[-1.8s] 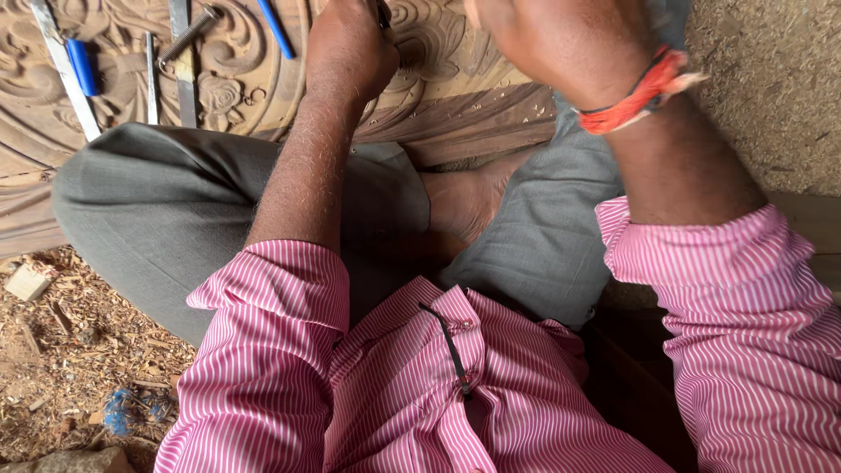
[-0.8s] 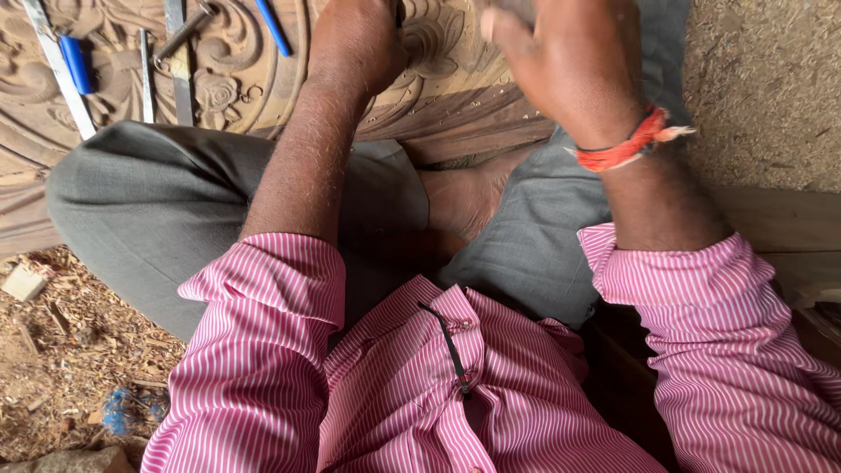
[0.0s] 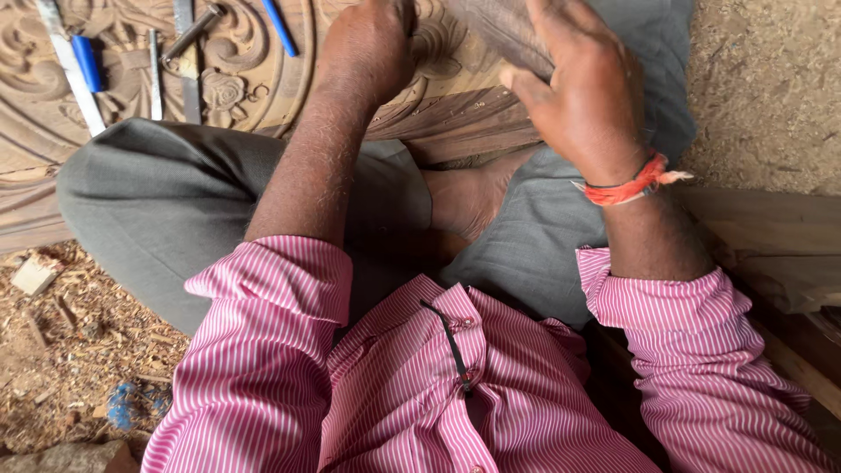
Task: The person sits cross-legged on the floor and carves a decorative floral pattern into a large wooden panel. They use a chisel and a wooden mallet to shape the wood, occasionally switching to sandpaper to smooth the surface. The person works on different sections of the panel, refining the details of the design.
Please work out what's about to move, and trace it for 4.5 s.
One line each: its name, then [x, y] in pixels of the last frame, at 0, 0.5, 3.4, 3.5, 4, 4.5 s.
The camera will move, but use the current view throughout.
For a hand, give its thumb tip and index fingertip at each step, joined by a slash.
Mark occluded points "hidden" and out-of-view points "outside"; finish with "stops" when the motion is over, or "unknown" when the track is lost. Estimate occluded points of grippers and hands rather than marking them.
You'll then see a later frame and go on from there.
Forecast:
thin dark metal chisel: [411, 18] [339, 73] [379, 38] [380, 35] [385, 34] [398, 26]
wooden stick mallet: [505, 29] [538, 80] hidden hidden hidden [513, 27]
left hand: [411, 44]/[397, 24] [358, 60]/[341, 66] [380, 47]/[365, 33] [384, 43]/[371, 37] [388, 44]/[383, 35] [390, 44]/[388, 31]
right hand: [514, 73]/outside [517, 87]/[518, 87] unknown

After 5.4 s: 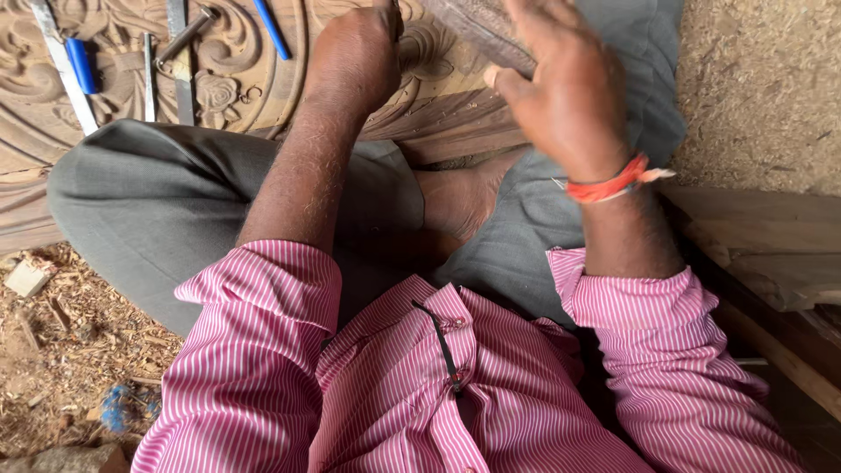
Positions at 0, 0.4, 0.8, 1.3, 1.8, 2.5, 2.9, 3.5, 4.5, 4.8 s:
thin dark metal chisel: [397, 22] [310, 13] [222, 3] [233, 47] [231, 68] stops
wooden stick mallet: [481, 29] [585, 5] outside outside stops
green and yellow sandpaper: hidden [532, 19] [532, 19] [499, 38] [467, 57] [436, 97] [411, 79] [420, 70] [409, 57] [392, 75]
left hand: [398, 47]/[382, 31] [306, 25]/[301, 14] [213, 43]/[193, 58] [235, 34]/[203, 55] [403, 121]/[385, 128] [439, 161]/[437, 114] [453, 186]/[423, 132] [453, 181]/[427, 128] [448, 176]/[430, 127] [435, 164]/[422, 142]
right hand: [494, 70]/outside outside outside [525, 17]/outside [455, 62]/[458, 47] [445, 90]/[433, 90] [405, 83]/[406, 61] [403, 74]/[408, 63] [400, 65]/[408, 51] [386, 75]/[399, 61]

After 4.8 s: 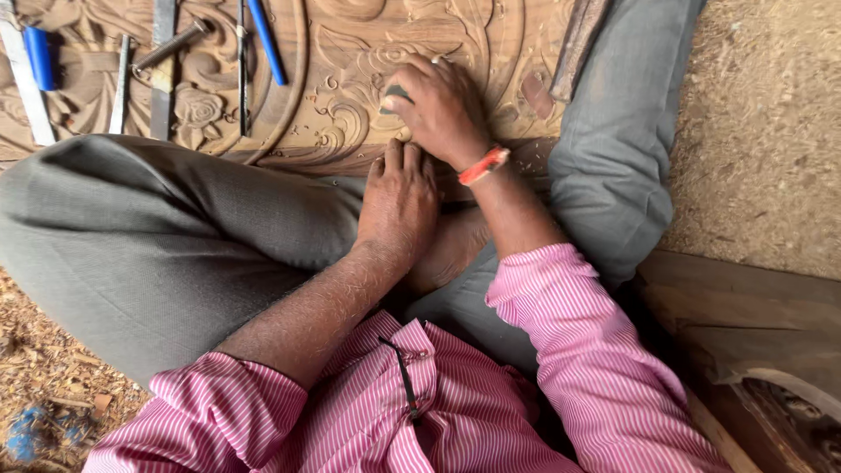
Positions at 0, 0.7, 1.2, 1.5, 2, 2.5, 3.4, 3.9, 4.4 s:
green and yellow sandpaper: [396, 97] [415, 91] [412, 83] [403, 83] [423, 79] [444, 68] [430, 80] [422, 85] [435, 77]
left hand: [427, 189]/[416, 166] [439, 201]/[406, 134] [421, 191]/[411, 139] [418, 199]/[406, 145] [409, 171]/[400, 134] [420, 144]/[397, 106] [444, 201]/[440, 196] stops
right hand: [391, 97]/[405, 86] [396, 91]/[409, 81] [407, 75]/[421, 75] [395, 86]/[412, 79] [419, 82]/[431, 77] [439, 71]/[443, 60] [433, 80]/[420, 69] [423, 92]/[419, 81] [445, 88]/[445, 77]

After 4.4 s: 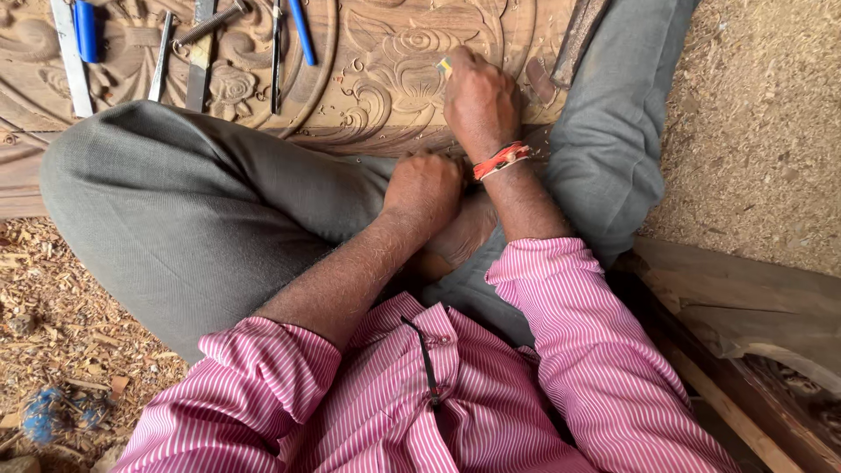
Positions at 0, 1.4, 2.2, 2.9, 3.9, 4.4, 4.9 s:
green and yellow sandpaper: [445, 66] hidden hidden [449, 57] [422, 68] [418, 85] [415, 92]
left hand: [449, 185]/[444, 182] [450, 186]/[443, 181] [450, 187]/[443, 183] [449, 187]/[443, 181] [424, 189]/[412, 153] [410, 164]/[389, 125] [413, 164]/[389, 124]
right hand: [456, 76]/[457, 65] [425, 59]/[420, 51] [446, 64]/[423, 59] [449, 73]/[457, 71] [413, 71]/[423, 75] [417, 92]/[427, 90] [423, 95]/[428, 94]

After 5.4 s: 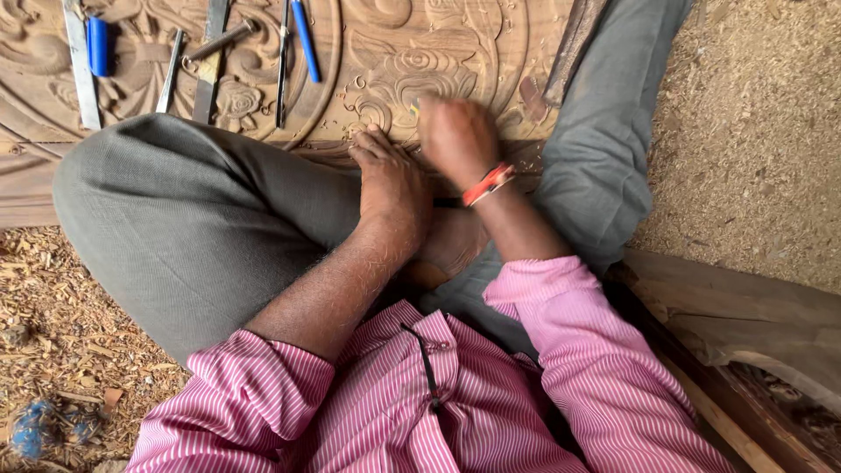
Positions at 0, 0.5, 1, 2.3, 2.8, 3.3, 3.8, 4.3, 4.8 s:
green and yellow sandpaper: [417, 105] [435, 99] [453, 93] [433, 105] [437, 100] [430, 107] [443, 95] [456, 91] [463, 91]
right hand: [422, 105]/[425, 108] [452, 79]/[433, 70] [459, 91]/[458, 86] [421, 108]/[428, 100] [422, 98]/[428, 92] [422, 104]/[431, 105] [429, 96]/[436, 87] [447, 87]/[452, 80] [448, 92]/[447, 85]

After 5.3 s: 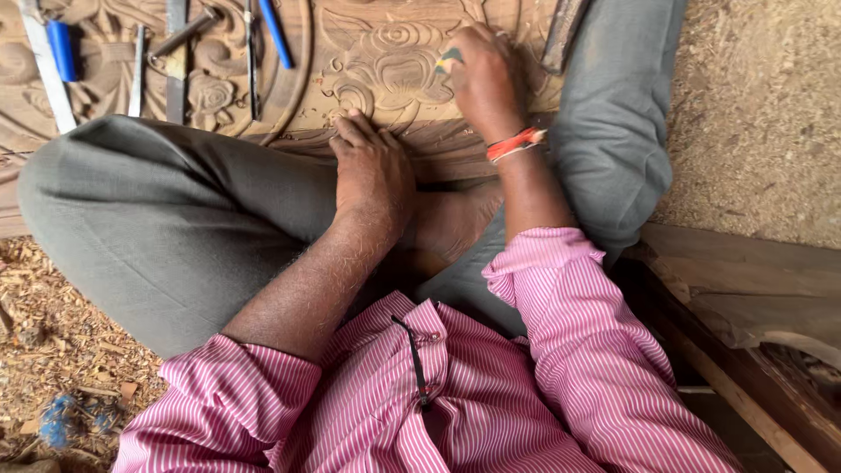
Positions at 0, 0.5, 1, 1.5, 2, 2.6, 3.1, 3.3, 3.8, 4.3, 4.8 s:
green and yellow sandpaper: [448, 62] [502, 135] stops
left hand: [394, 163]/[378, 124] [392, 165]/[372, 125] [399, 166]/[380, 125] [397, 165]/[378, 123] [399, 158]/[373, 119] [395, 153]/[372, 101] [401, 153]/[379, 99] stops
right hand: [451, 66]/[454, 50] [523, 66]/[520, 57] [516, 72]/[522, 54] [427, 79]/[415, 64] [426, 96]/[409, 60] [416, 104]/[401, 67] [411, 94]/[402, 78] [421, 98]/[406, 68] [420, 97]/[408, 72] [432, 96]/[418, 62] [429, 97]/[414, 69]

